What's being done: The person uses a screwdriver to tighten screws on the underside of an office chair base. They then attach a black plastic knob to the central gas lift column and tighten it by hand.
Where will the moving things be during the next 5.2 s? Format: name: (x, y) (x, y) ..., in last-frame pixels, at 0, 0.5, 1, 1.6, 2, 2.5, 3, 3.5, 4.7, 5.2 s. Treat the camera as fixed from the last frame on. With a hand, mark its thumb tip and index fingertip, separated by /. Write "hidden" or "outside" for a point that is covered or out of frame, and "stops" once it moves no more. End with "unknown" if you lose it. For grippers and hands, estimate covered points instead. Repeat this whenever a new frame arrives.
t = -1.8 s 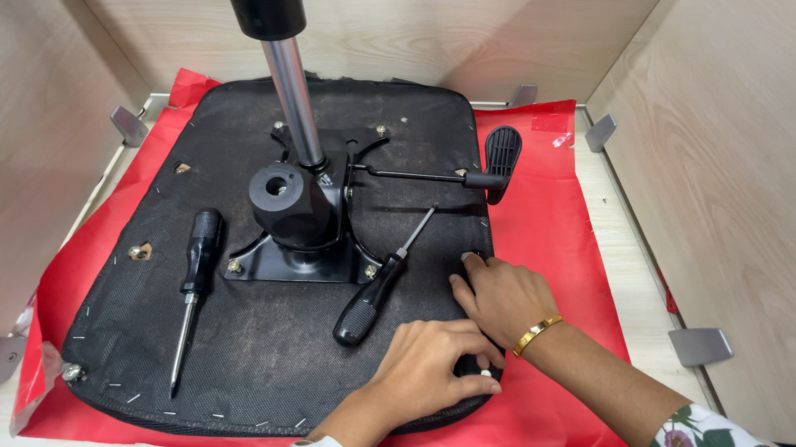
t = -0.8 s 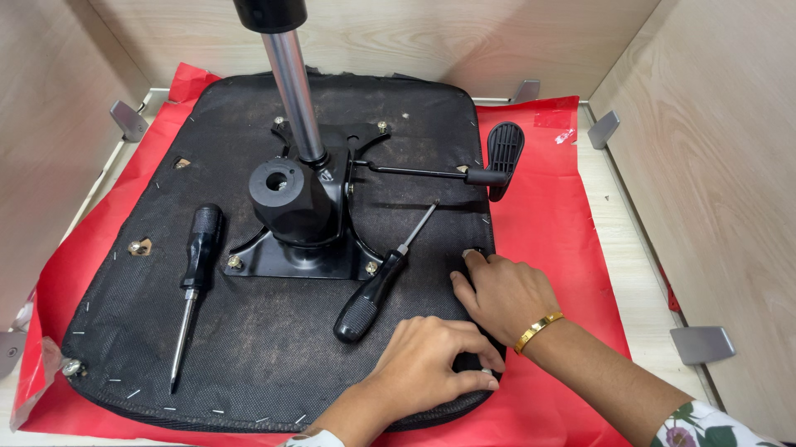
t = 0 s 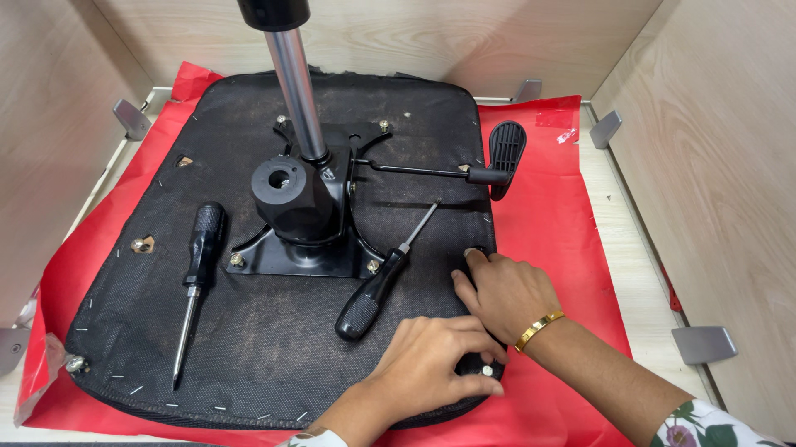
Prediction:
left hand: (498, 392)/(496, 364) (501, 390)/(495, 362) (497, 386)/(496, 365) (495, 379)/(494, 365) (496, 383)/(491, 368) (495, 379)/(494, 363) (495, 383)/(493, 364) (495, 381)/(492, 370) (456, 348)/(476, 343) (444, 322)/(457, 324)
right hand: (457, 272)/(474, 259) (457, 272)/(475, 258) (457, 273)/(474, 258) (457, 273)/(474, 260) (456, 271)/(473, 257) (457, 271)/(475, 259) (456, 272)/(473, 258) (457, 272)/(474, 258) (463, 295)/(481, 288) (483, 383)/(480, 385)

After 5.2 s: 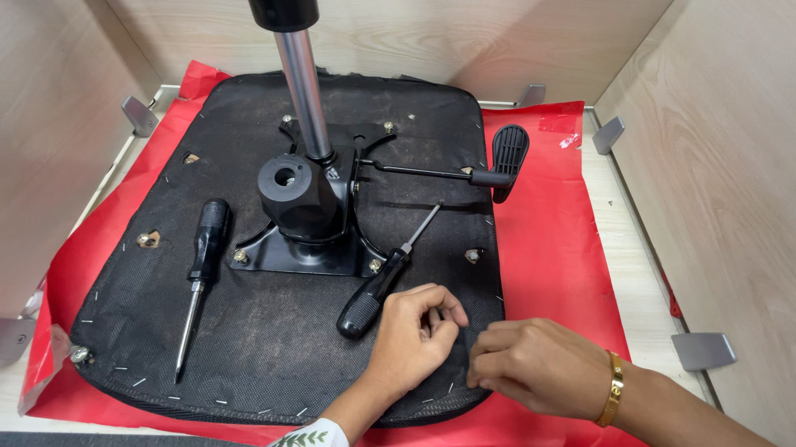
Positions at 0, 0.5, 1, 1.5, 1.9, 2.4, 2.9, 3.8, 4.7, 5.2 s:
black ribbed-handle screwdriver: (388, 273) (388, 273) (388, 273) (388, 273) (388, 273) (388, 273) (388, 273) (388, 273) (381, 278) (371, 275)
left hand: (446, 322)/(459, 323) (448, 327)/(459, 328) (450, 328)/(461, 330) (451, 330)/(462, 330) (449, 330)/(462, 331) (453, 330)/(463, 332) (455, 329)/(463, 332) (446, 328)/(468, 324) (352, 338)/(335, 292) (338, 331)/(322, 292)
right hand: (483, 383)/(481, 385) (491, 382)/(487, 371) (493, 379)/(489, 370) (495, 385)/(490, 366) (486, 377)/(482, 367) (488, 382)/(492, 374) (485, 376)/(495, 370) (484, 386)/(490, 379) (484, 379)/(479, 370) (469, 367)/(473, 356)

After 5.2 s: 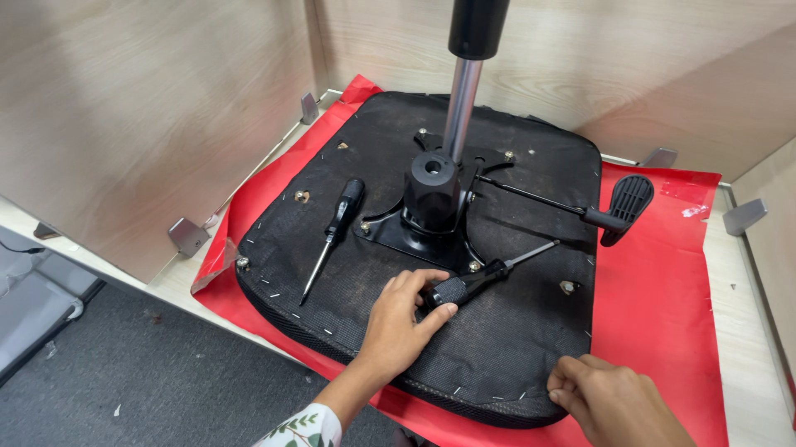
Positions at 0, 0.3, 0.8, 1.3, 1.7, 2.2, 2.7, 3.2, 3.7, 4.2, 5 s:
black ribbed-handle screwdriver: (485, 276) (486, 276) (419, 248) (313, 135) (324, 114) (329, 114) (322, 119) (347, 108) (308, 103) (309, 101) (293, 93)
silver screw: (300, 196) (300, 196) (300, 196) (300, 196) (300, 196) (300, 196) (300, 196) (300, 196) (317, 187) stops
left hand: (454, 310)/(444, 276) (448, 300)/(442, 275) (364, 210)/(376, 212) (296, 194)/(292, 177) (328, 214)/(321, 205) (309, 197)/(306, 187) (294, 197)/(291, 189) (302, 203)/(295, 190) (318, 190)/(313, 179) (323, 196)/(319, 180) (321, 187)/(316, 168)
right hand: (555, 390)/(561, 381) (569, 401)/(568, 392) (454, 309)/(458, 256) (298, 137)/(291, 42) (312, 111)/(326, 33) (317, 107)/(342, 36) (307, 113)/(332, 45) (330, 86)/(353, 22) (291, 91)/(302, 26) (282, 87)/(291, 24) (272, 51)/(271, 10)

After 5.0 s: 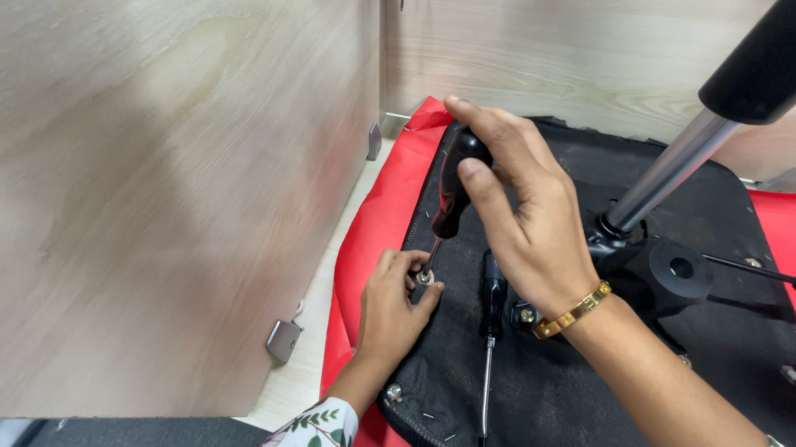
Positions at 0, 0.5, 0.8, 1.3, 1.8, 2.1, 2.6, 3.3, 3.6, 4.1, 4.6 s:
black ribbed-handle screwdriver: (450, 205) (441, 205) (438, 202) (437, 191) (429, 197) (427, 207) (429, 209) (441, 212) (436, 215) (436, 212) (437, 208)
left hand: (438, 288)/(424, 259) (440, 274)/(420, 252) (458, 222)/(423, 190) (467, 203)/(443, 167) (451, 189)/(435, 138) (445, 194)/(438, 142) (431, 203)/(425, 153) (453, 222)/(446, 165) (448, 213)/(448, 162) (457, 218)/(445, 161) (454, 213)/(447, 169)
right hand: (453, 165)/(451, 100) (448, 156)/(449, 109) (451, 147)/(449, 111) (455, 153)/(449, 119) (433, 166)/(459, 126) (430, 163)/(428, 117) (441, 178)/(431, 127) (437, 187)/(453, 135) (447, 187)/(438, 135) (461, 164)/(450, 133) (450, 172)/(442, 130)

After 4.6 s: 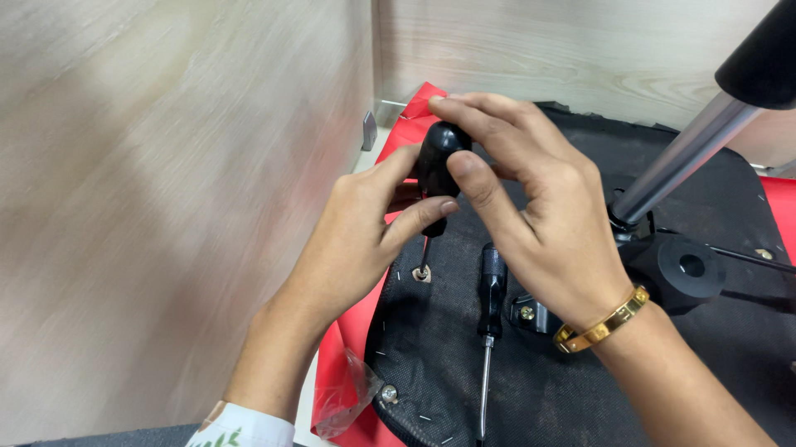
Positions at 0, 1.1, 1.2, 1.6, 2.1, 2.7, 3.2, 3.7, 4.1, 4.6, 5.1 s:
left hand: (455, 204)/(447, 154) (453, 197)/(452, 149) (456, 199)/(452, 149) (456, 211)/(450, 154) (462, 214)/(451, 175) (465, 210)/(447, 164) (465, 206)/(450, 162) (456, 194)/(437, 100) (460, 207)/(432, 89) (467, 210)/(447, 123) (466, 202)/(448, 108)
right hand: (452, 158)/(442, 109) (461, 165)/(457, 104) (455, 162)/(445, 110) (457, 159)/(446, 112) (443, 172)/(452, 115) (438, 166)/(428, 117) (436, 157)/(460, 102) (463, 168)/(458, 102) (447, 170)/(445, 113) (464, 166)/(449, 115) (456, 178)/(444, 117)

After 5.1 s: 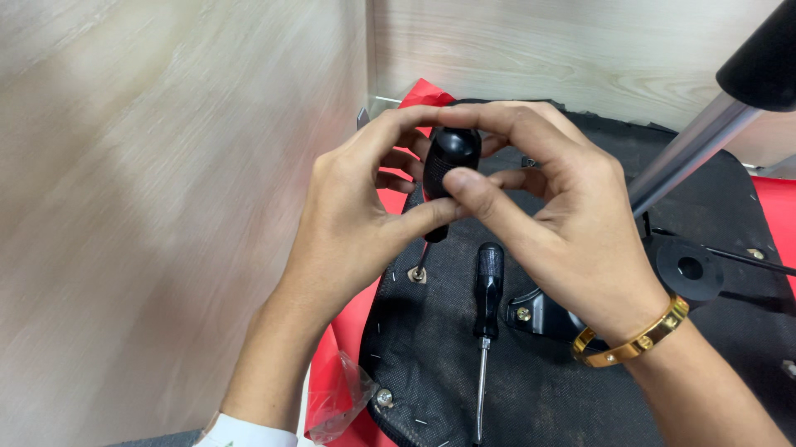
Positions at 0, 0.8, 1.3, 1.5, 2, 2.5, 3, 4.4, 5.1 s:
black ribbed-handle screwdriver: (440, 199) (442, 197) (442, 195) (445, 190) (446, 195) (455, 195) (447, 195) (456, 197) (449, 193)
left hand: (466, 205)/(448, 111) (473, 212)/(445, 108) (469, 218)/(455, 105) (468, 203)/(457, 106) (467, 201)/(462, 138) (473, 207)/(461, 98) (475, 210)/(444, 87) (484, 218)/(451, 97) (475, 202)/(446, 92)
right hand: (456, 181)/(444, 120) (452, 175)/(451, 112) (453, 180)/(477, 122) (455, 183)/(475, 117) (465, 179)/(475, 115) (467, 178)/(471, 113) (454, 182)/(469, 115) (461, 175)/(459, 119) (458, 170)/(459, 115)

